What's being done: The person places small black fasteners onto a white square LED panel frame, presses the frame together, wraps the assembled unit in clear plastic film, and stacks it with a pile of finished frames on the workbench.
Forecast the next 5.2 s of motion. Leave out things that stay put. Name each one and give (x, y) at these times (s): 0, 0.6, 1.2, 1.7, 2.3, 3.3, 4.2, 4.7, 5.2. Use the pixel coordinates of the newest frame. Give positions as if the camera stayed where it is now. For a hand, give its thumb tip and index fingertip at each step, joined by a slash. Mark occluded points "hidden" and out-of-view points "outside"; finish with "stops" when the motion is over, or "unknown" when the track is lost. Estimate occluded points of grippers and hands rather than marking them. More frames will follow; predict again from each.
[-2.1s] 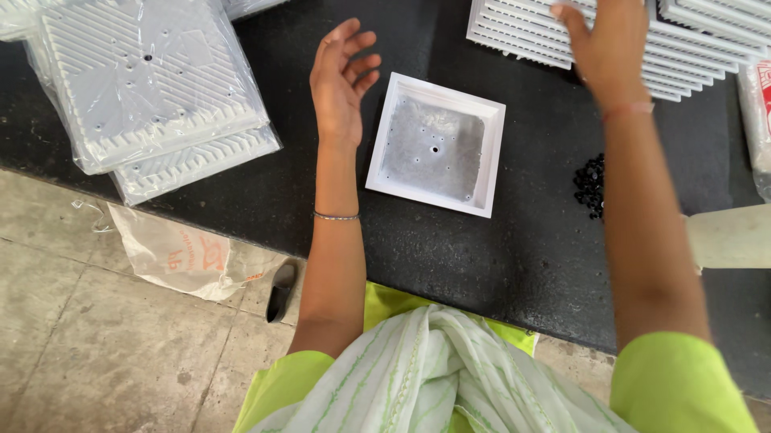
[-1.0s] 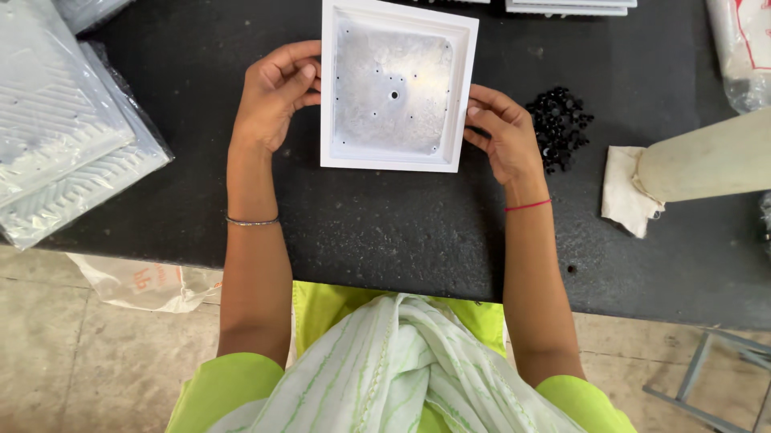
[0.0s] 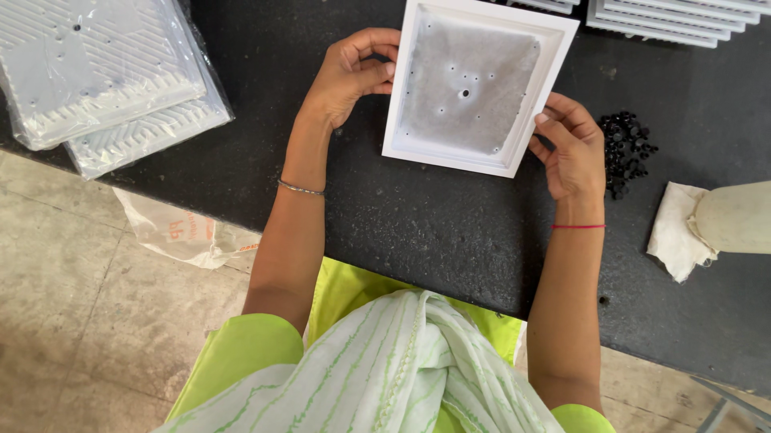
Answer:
white square LED panel frame: (472, 89) (469, 91) (470, 97) (494, 100) (498, 84) (458, 122) (455, 123) (463, 121) (464, 120)
small black fastener: hidden hidden hidden hidden hidden hidden (648, 148) (551, 106) (476, 117)
left hand: (398, 67)/(404, 41) (397, 75)/(404, 35) (398, 75)/(411, 55) (408, 67)/(416, 51) (421, 74)/(428, 46) (411, 78)/(401, 80) (410, 71)/(403, 76) (419, 72)/(411, 80) (430, 69)/(419, 80)
right hand: (540, 117)/(543, 98) (537, 116)/(540, 98) (547, 111)/(549, 93) (578, 106)/(585, 88) (569, 104)/(567, 94) (526, 126)/(522, 125) (650, 152)/(660, 143) (555, 112)/(563, 105) (487, 118)/(485, 109)

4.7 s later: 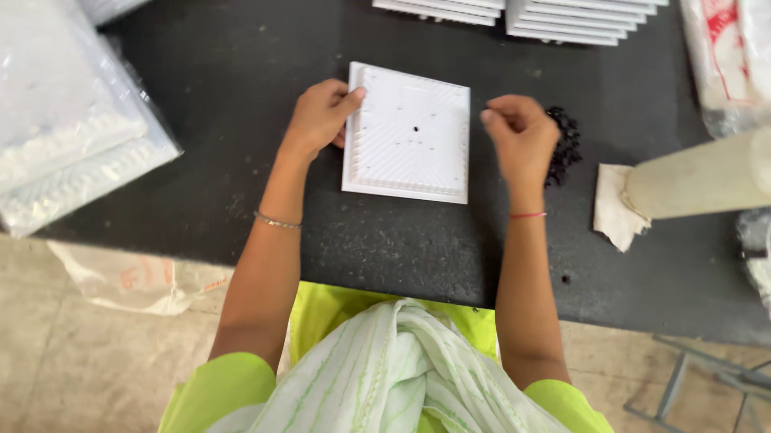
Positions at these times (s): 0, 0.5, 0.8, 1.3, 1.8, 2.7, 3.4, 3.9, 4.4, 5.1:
small black fastener: (487, 109) (421, 127) stops
left hand: (362, 92)/(356, 100) (372, 88)/(364, 99) (375, 88)/(364, 100) (377, 86)/(366, 98) (380, 85)/(367, 96) (382, 85)/(368, 98) (379, 85)/(367, 97) (380, 85)/(367, 98) (380, 85)/(367, 98) (376, 79)/(369, 89)
right hand: (491, 114)/(497, 107) (431, 127)/(428, 119) (432, 128)/(428, 121) (432, 130)/(429, 123) (432, 129)/(430, 115) (433, 128)/(430, 116) (430, 127)/(428, 115) (430, 128)/(427, 116) (432, 128)/(431, 113) (450, 135)/(429, 129)

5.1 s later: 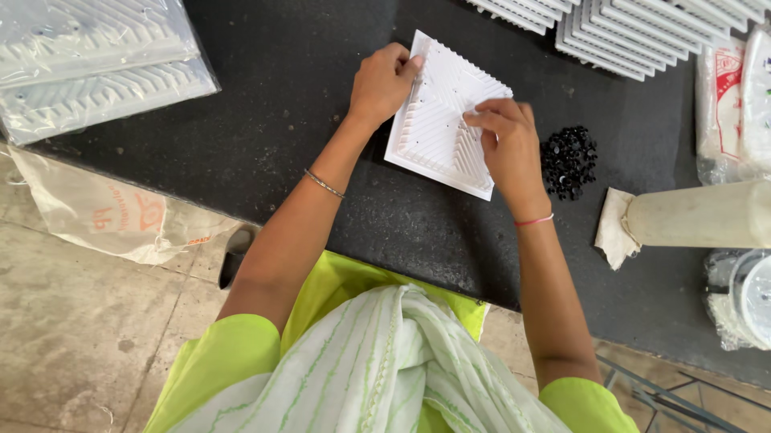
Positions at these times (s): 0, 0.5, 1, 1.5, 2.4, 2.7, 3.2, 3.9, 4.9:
white square LED panel frame: (451, 115) (466, 109) (510, 128) outside outside outside outside stops
small black fastener: (465, 117) (475, 114) (487, 153) hidden hidden hidden hidden hidden hidden
pair of white square ribbed panel frames: (84, 31) (84, 31) (84, 31) (84, 31) (84, 31) (84, 31) (84, 31) outside (411, 68)
clear plastic wrapper: (84, 31) (84, 31) (84, 31) (84, 31) (84, 31) (84, 31) (84, 31) outside (408, 64)
left hand: (420, 59)/(408, 68) (427, 51)/(425, 46) (464, 62)/(470, 48) outside outside outside outside outside (307, 32)/(306, 30)
right hand: (485, 131)/(467, 120) (532, 117)/(522, 86) (554, 134)/(544, 114) outside outside outside (337, 8)/outside outside (452, 86)/(445, 67)

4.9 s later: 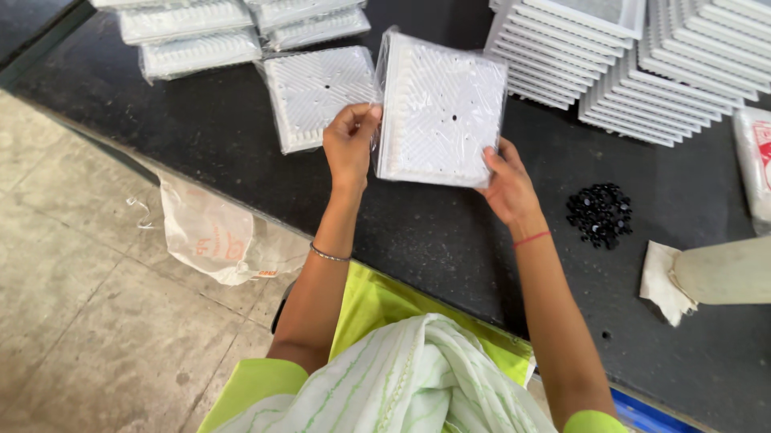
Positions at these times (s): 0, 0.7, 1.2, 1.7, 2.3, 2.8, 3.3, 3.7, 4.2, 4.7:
pair of white square ribbed panel frames: (443, 114) (468, 174) (466, 184) (463, 187) (467, 190) (457, 141) (440, 124) (422, 120) (431, 113) (440, 140)
clear plastic wrapper: (441, 112) (465, 171) (460, 182) (458, 184) (464, 193) (457, 141) (440, 124) (422, 120) (435, 113) (445, 141)
left hand: (378, 110)/(378, 109) (393, 124)/(394, 130) (371, 126)/(375, 134) (381, 132)/(380, 142) (396, 181)/(389, 164) (456, 157)/(467, 120) (442, 145)/(450, 115) (416, 121)/(435, 92) (412, 122)/(426, 111) (436, 159)/(462, 116)
right hand: (490, 149)/(485, 137) (519, 196)/(530, 172) (519, 203)/(524, 182) (517, 205)/(521, 184) (556, 191)/(536, 180) (486, 144)/(498, 106) (457, 126)/(465, 100) (438, 107)/(443, 85) (448, 99)/(455, 94) (474, 148)/(481, 138)

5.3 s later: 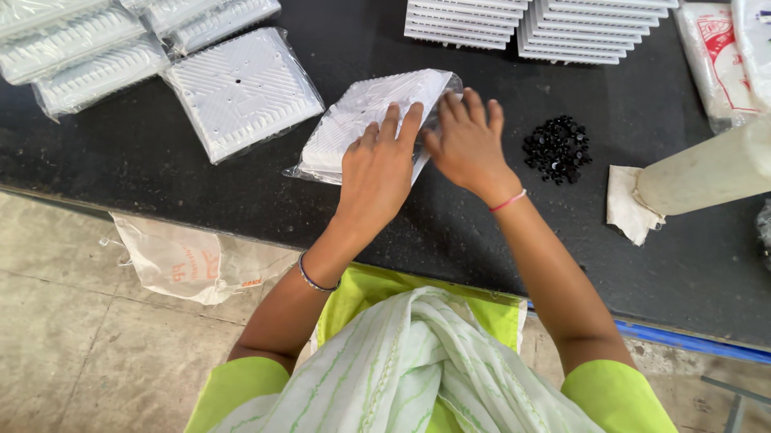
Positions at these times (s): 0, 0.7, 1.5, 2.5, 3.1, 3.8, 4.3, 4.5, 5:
pair of white square ribbed panel frames: (373, 120) (370, 124) (384, 150) (388, 155) (401, 155) (397, 155) (407, 156) (429, 163) (450, 152)
clear plastic wrapper: (379, 123) (379, 126) (392, 158) (398, 165) (410, 164) (423, 165) (424, 160) (361, 151) (337, 169)
left hand: (403, 148)/(412, 101) (395, 160)/(408, 106) (415, 199)/(435, 169) (435, 185)/(434, 178) (440, 178)/(438, 172) (332, 124)/(334, 122) (341, 136)/(339, 136) (296, 127)/(298, 128) (310, 167)/(287, 139)
right hand: (427, 134)/(444, 101) (402, 172)/(399, 171) (449, 223)/(448, 218) (465, 176)/(472, 172) (484, 184)/(490, 157) (484, 182)/(482, 178) (465, 184)/(467, 166) (488, 182)/(486, 167) (510, 167)/(503, 154)

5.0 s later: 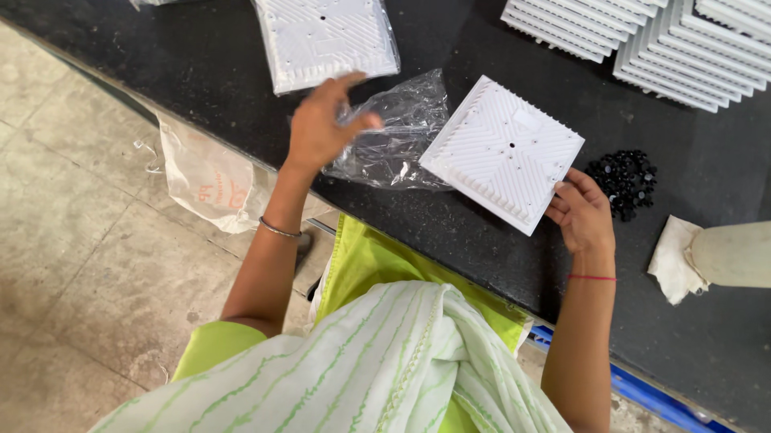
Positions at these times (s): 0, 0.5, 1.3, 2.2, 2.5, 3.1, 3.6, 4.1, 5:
pair of white square ribbed panel frames: (506, 152) (517, 129) (514, 133) (508, 139) (505, 138) (501, 131) (494, 130) (492, 153) (497, 163)
clear plastic wrapper: (392, 135) (209, 95) hidden hidden hidden hidden hidden hidden hidden
left hand: (366, 124)/(352, 89) (184, 137)/(181, 118) (258, 165)/(236, 170) (277, 175)/(261, 179) (264, 167)/(251, 164) (241, 173)/(258, 178) (457, 78)/(461, 74) (443, 93)/(448, 82) (467, 81)/(465, 82)
right hand: (562, 184)/(558, 169) (564, 171)/(564, 159) (563, 178)/(561, 165) (552, 190)/(550, 183) (548, 189)/(547, 181) (534, 195)/(545, 177) (518, 196)/(538, 173) (547, 204)/(555, 175) (586, 198)/(591, 192)

